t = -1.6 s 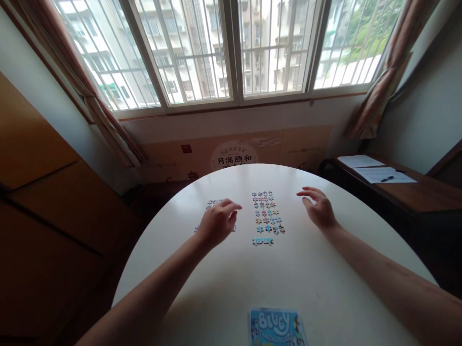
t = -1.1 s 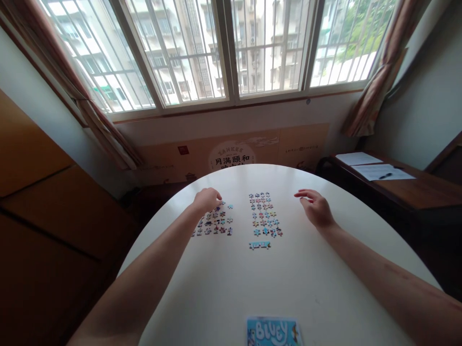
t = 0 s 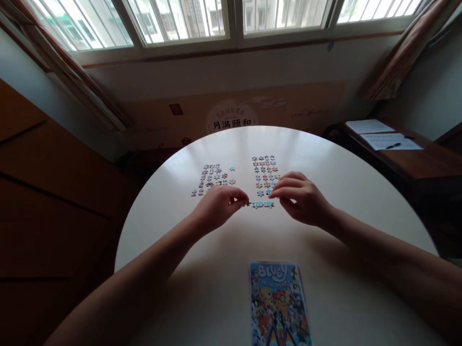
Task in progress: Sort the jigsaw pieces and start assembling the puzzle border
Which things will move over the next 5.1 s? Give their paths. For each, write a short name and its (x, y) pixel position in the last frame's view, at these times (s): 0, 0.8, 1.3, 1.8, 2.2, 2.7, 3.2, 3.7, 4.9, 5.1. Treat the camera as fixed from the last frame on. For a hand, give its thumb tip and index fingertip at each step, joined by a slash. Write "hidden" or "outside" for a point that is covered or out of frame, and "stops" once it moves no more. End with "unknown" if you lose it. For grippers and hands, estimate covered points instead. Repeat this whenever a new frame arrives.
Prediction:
left hand: (244, 202)/(249, 203) (245, 202)/(252, 203) (247, 202)/(252, 203) (249, 200)/(250, 202) (238, 201)/(245, 203) (241, 204)/(246, 206) (241, 203)/(245, 206) (240, 203)/(252, 203) (249, 208)/(259, 206) (243, 204)/(256, 207)
right hand: (280, 195)/(269, 201) (263, 209)/(256, 210) (263, 208)/(256, 210) (261, 209)/(256, 210) (281, 193)/(269, 196) (284, 202)/(275, 208) (279, 204)/(274, 209) (283, 201)/(271, 205) (275, 207)/(264, 209) (277, 206)/(269, 209)

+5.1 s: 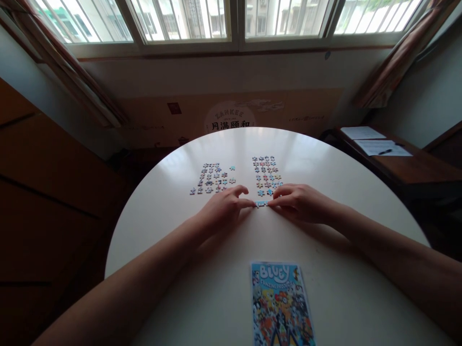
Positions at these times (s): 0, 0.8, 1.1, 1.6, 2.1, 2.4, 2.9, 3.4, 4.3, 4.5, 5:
light blue corner jigsaw piece: (232, 168) (232, 168) (232, 168) (232, 168) (232, 168) (232, 168) (232, 168) (232, 168) (231, 167) (231, 167) (250, 137)
left hand: (243, 204)/(256, 207) (232, 189)/(234, 192) (207, 165)/(204, 170) (183, 159)/(182, 163) (195, 167)/(198, 164) (178, 164)/(185, 165) (190, 163)/(189, 170) unknown
right hand: (278, 206)/(270, 209) (285, 194)/(276, 194) (288, 189)/(292, 195) (303, 168)/(305, 184) (303, 168)/(303, 182) (311, 159)/(310, 172) (303, 162)/(303, 173) (299, 160)/(301, 172) (298, 158)/(300, 172) stops

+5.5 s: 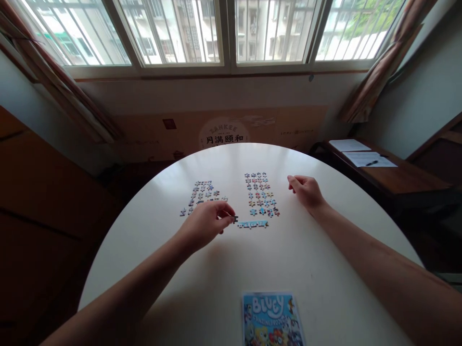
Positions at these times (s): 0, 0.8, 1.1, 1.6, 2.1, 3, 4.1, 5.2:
left hand: (233, 220)/(233, 221) (230, 221)/(229, 224) (232, 221)/(230, 223) (232, 225)/(233, 226) (233, 226)/(235, 227) (234, 225)/(236, 226) (231, 218)/(234, 221) (231, 224)/(241, 229)
right hand: (288, 177)/(290, 190) (286, 178)/(290, 192) (286, 178)/(289, 192) (286, 178)/(289, 192) (285, 179)/(289, 192) (284, 181)/(288, 193) (285, 180)/(288, 193) (273, 224)/(270, 230)

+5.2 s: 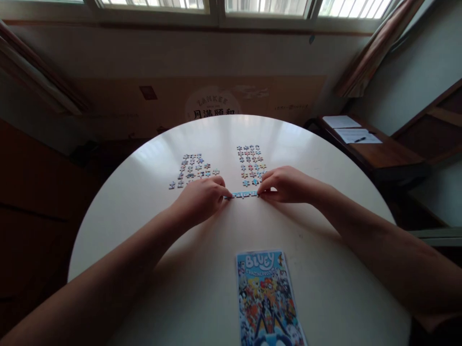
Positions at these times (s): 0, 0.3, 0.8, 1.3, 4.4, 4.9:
left hand: (221, 196)/(232, 200) (229, 197)/(235, 204) (229, 199)/(243, 200) (173, 156)/(186, 160) (160, 171)/(165, 170) (165, 173)/(166, 169)
right hand: (264, 195)/(260, 200) (264, 193)/(261, 201) (258, 197)/(254, 202) (281, 155)/(276, 155) unknown

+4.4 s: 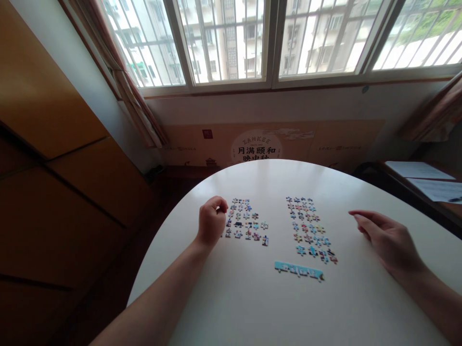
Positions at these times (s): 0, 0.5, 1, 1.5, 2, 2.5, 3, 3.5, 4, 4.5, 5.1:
blue and yellow jigsaw piece: (256, 226) (256, 226) (256, 226) (255, 225) (255, 223) (255, 221) (311, 287) (315, 298) (317, 297) (318, 301) (341, 302)
left hand: (220, 214)/(225, 215) (225, 218)/(227, 216) (254, 227)/(256, 223) (253, 225)/(256, 222) (254, 223)/(254, 221) (254, 222)/(254, 223) (304, 275)/(309, 281) (304, 289)/(320, 292) (296, 264)/(300, 267) (301, 271)/(305, 273) (310, 299)/(323, 300)

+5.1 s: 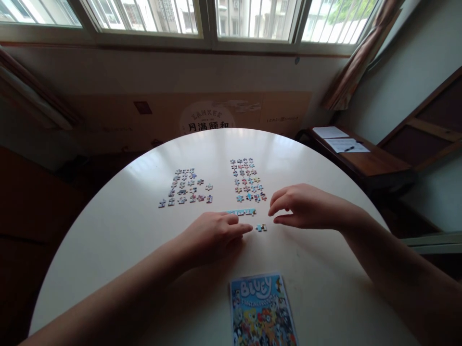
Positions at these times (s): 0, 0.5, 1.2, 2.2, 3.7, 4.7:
blue and yellow jigsaw piece: (261, 228) (260, 227) (253, 221) (252, 217) (254, 215) (249, 217)
left hand: (240, 234)/(251, 232) (244, 237)/(256, 235) (241, 234)/(249, 229) (239, 227)/(249, 222) (248, 230)/(251, 209) (222, 217)/(219, 220)
right hand: (278, 220)/(270, 222) (269, 228)/(272, 233) (260, 221)/(260, 225) (258, 217)/(254, 221) (263, 215)/(258, 218) (257, 218)/(252, 220)

